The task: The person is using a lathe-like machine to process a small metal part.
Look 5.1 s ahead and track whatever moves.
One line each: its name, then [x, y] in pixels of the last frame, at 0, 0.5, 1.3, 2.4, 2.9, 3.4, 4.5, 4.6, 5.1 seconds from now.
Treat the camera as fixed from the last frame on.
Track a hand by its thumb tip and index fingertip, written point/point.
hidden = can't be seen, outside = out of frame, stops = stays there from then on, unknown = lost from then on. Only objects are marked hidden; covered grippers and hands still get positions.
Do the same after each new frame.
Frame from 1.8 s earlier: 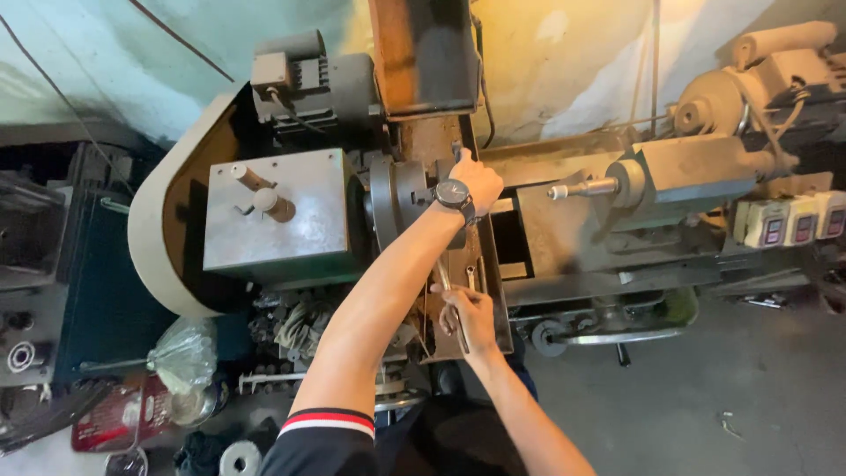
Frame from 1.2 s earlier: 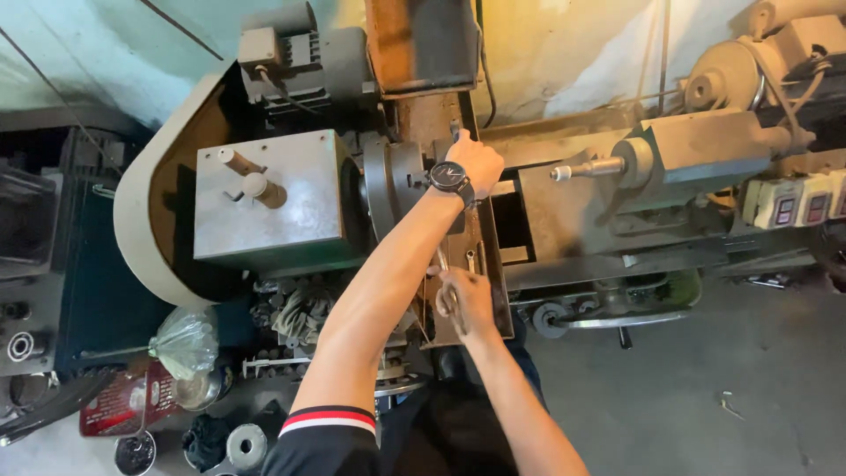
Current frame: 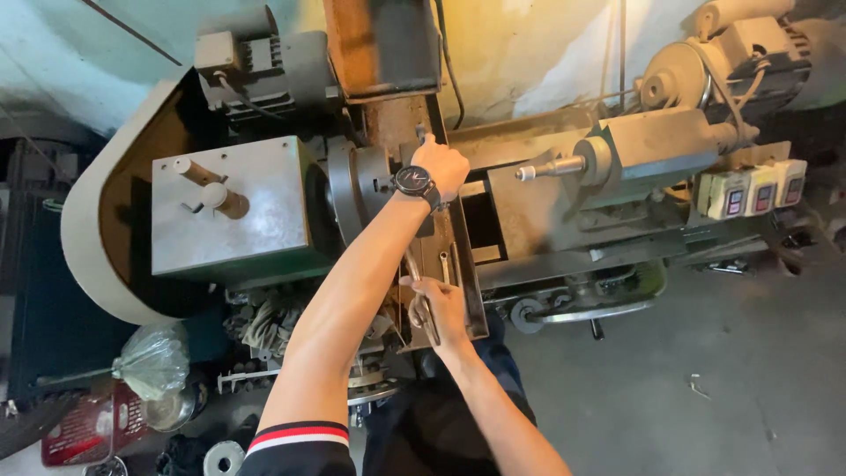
bent metal socket wrench: [420, 294] [428, 283] [461, 270] [466, 252] stops
green hinged chuck guard: [383, 46] [383, 46] [383, 46] outside [394, 57] [413, 174] [451, 168] stops
large handwheel with crank handle: [592, 312] [592, 312] [592, 312] [592, 312] [592, 312] [592, 312] [540, 318] [542, 318] [566, 307]
left hand: [447, 178]/[445, 182] [451, 180]/[449, 179] [465, 153]/[463, 148] outside unknown
right hand: [418, 282]/[404, 284] [434, 289]/[412, 292] [476, 304]/[475, 286] [517, 276]/[510, 272] [521, 278]/[514, 276] [515, 312]/[508, 312] [549, 318]/[549, 313] [560, 315]/[558, 316] [515, 337]/[509, 336]

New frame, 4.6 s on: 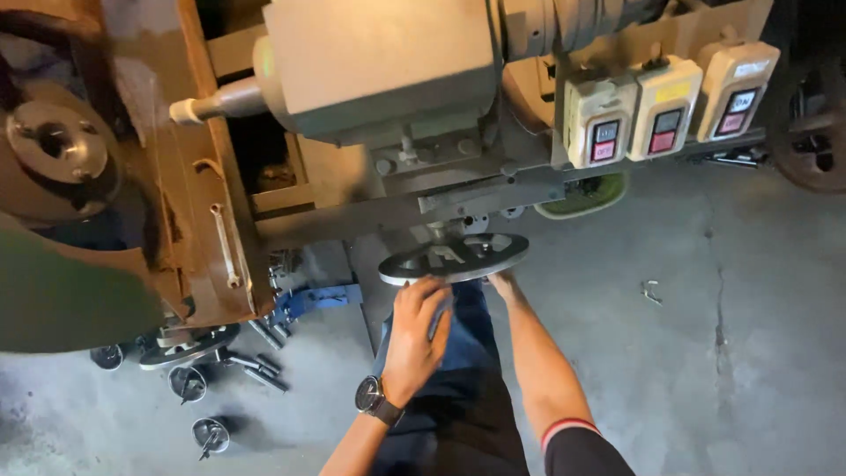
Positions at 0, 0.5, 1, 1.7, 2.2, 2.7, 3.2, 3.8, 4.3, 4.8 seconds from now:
large handwheel with crank handle: [453, 259] [475, 252] [479, 246] [478, 251] [465, 245] [465, 245] [465, 245] [465, 245] [465, 245] [477, 238]
left hand: [450, 312]/[448, 291] [433, 293]/[428, 276] [440, 296]/[436, 280] [438, 311]/[432, 293] [469, 199]/[438, 163] [479, 148]/[464, 111] [481, 149]/[465, 107] [425, 208]/[411, 176] [378, 159]/[350, 107] [390, 158]/[364, 96]
right hand: [482, 253]/[484, 251] [416, 282]/[413, 278] [510, 277]/[508, 284] [492, 252]/[504, 244] [580, 149]/[621, 113] [542, 134]/[593, 90] [586, 116]/[598, 98] [559, 208]/[560, 197] [499, 259]/[496, 249] [548, 243]/[558, 236]

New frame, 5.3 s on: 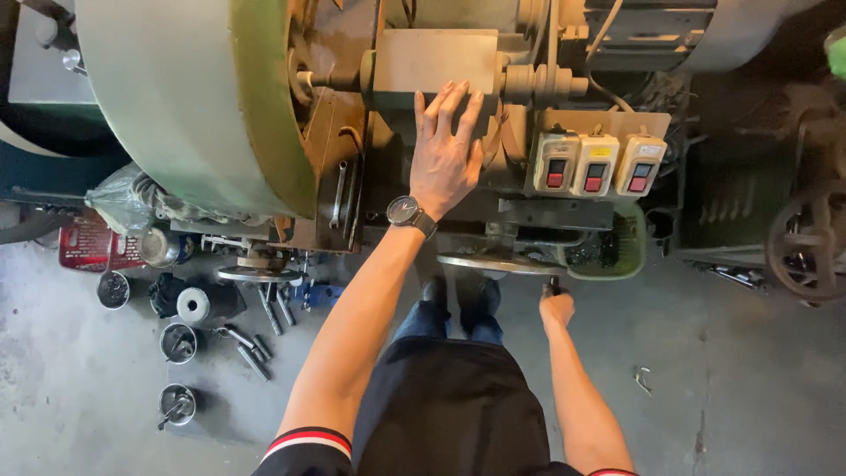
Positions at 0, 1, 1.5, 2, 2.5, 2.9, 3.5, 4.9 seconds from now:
left hand: [474, 145]/[477, 90] [471, 149]/[473, 95] [465, 147]/[463, 95] [458, 156]/[460, 101] [470, 152]/[467, 102] [465, 154]/[462, 103] [459, 155]/[459, 104] [469, 156]/[464, 106]
right hand: [545, 284]/[554, 294] [549, 287]/[551, 296] [515, 293]/[523, 302] [441, 289]/[444, 296] [541, 297]/[545, 301] [506, 296]/[510, 308] [472, 297]/[474, 303] [528, 298]/[531, 308]

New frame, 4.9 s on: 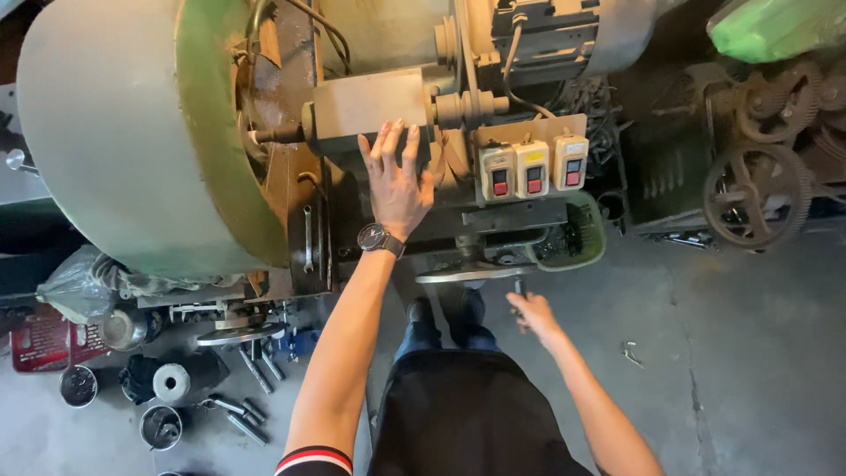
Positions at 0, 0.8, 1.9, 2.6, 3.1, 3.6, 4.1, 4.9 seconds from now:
large handwheel with crank handle: [475, 272] [481, 276] [458, 278] stops
small metal handwheel: [239, 335] [239, 335] [239, 335] [239, 335] [239, 335] [245, 323] [266, 317] [235, 338]
left hand: [426, 170]/[413, 126] [420, 175]/[409, 128] [304, 301]/[259, 293] [260, 268]/[153, 276] [235, 274]/[143, 272] [193, 327]/[192, 342] [224, 318]/[225, 329] [312, 332]/[303, 319]
right hand: [508, 296]/[512, 305] [421, 307]/[427, 319] [443, 324]/[445, 316] [355, 347]/[358, 336] [314, 339]/[315, 329] [307, 356]/[308, 344] [311, 353]/[313, 342] [482, 288]/[478, 306]

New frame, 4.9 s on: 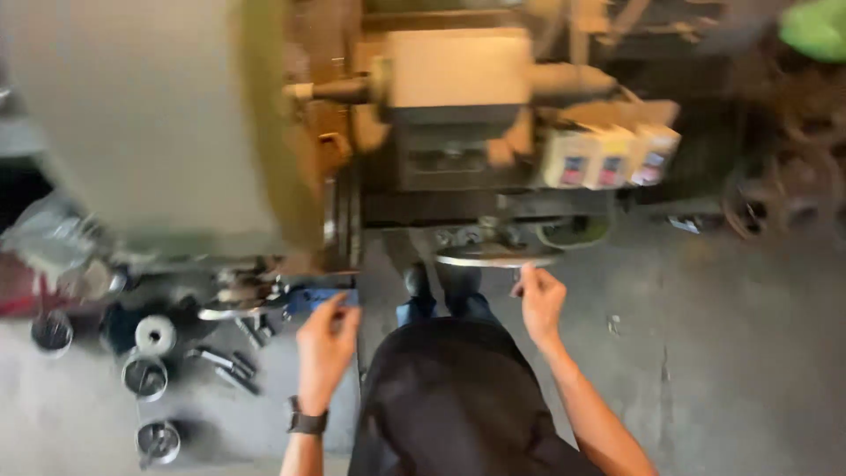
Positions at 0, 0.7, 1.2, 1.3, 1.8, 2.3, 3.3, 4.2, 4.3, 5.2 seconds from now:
large handwheel with crank handle: [497, 257] [489, 261] [505, 254] [506, 253] [505, 249] [504, 249] [498, 246] [511, 249] stops
left hand: [350, 307]/[338, 293] [492, 147]/[500, 78] [480, 154]/[482, 87] [482, 154]/[486, 86] [486, 153]/[486, 84] [484, 154]/[489, 84] [484, 160]/[488, 84] [485, 156]/[486, 81] [489, 155]/[491, 82] [477, 153]/[480, 81]
right hand: [522, 267]/[514, 285] [515, 262]/[516, 261] [464, 277]/[464, 287] [442, 274]/[443, 287] [531, 270]/[530, 280] [521, 268]/[521, 277] [541, 265]/[549, 275] [513, 272]/[512, 279] [541, 268]/[541, 276] [448, 270]/[450, 284]

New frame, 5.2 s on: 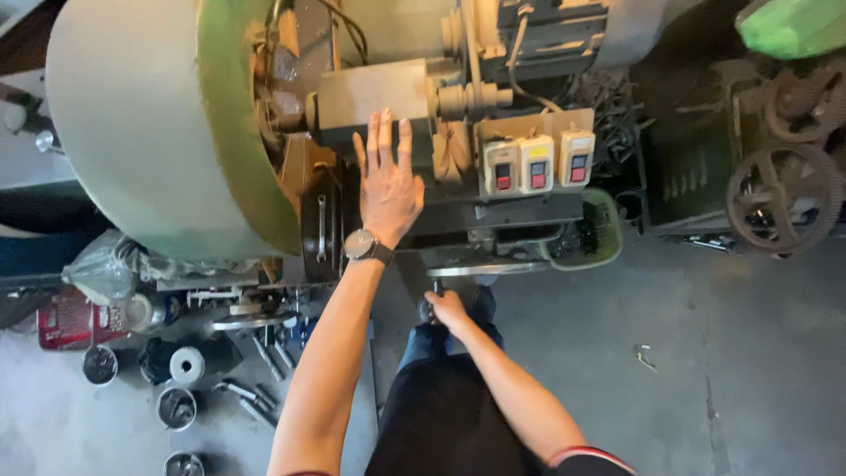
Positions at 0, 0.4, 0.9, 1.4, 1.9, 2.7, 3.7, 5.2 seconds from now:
large handwheel with crank handle: [488, 268] [487, 268] [489, 268] [486, 263] [485, 265] [485, 265] [480, 280] [457, 275]
left hand: [413, 179]/[400, 118] [429, 176]/[415, 116] [432, 179]/[419, 120] [470, 243]/[464, 216] [491, 248]/[491, 216] [511, 220]/[513, 176] [468, 287]/[466, 271] [409, 294]/[407, 281]
right hand: [427, 293]/[430, 306] [529, 284]/[533, 292] [481, 291]/[482, 301] [439, 296]/[439, 301] [558, 265]/[562, 260] [535, 221]/[554, 175] [479, 294]/[486, 283] [545, 296]/[546, 291]

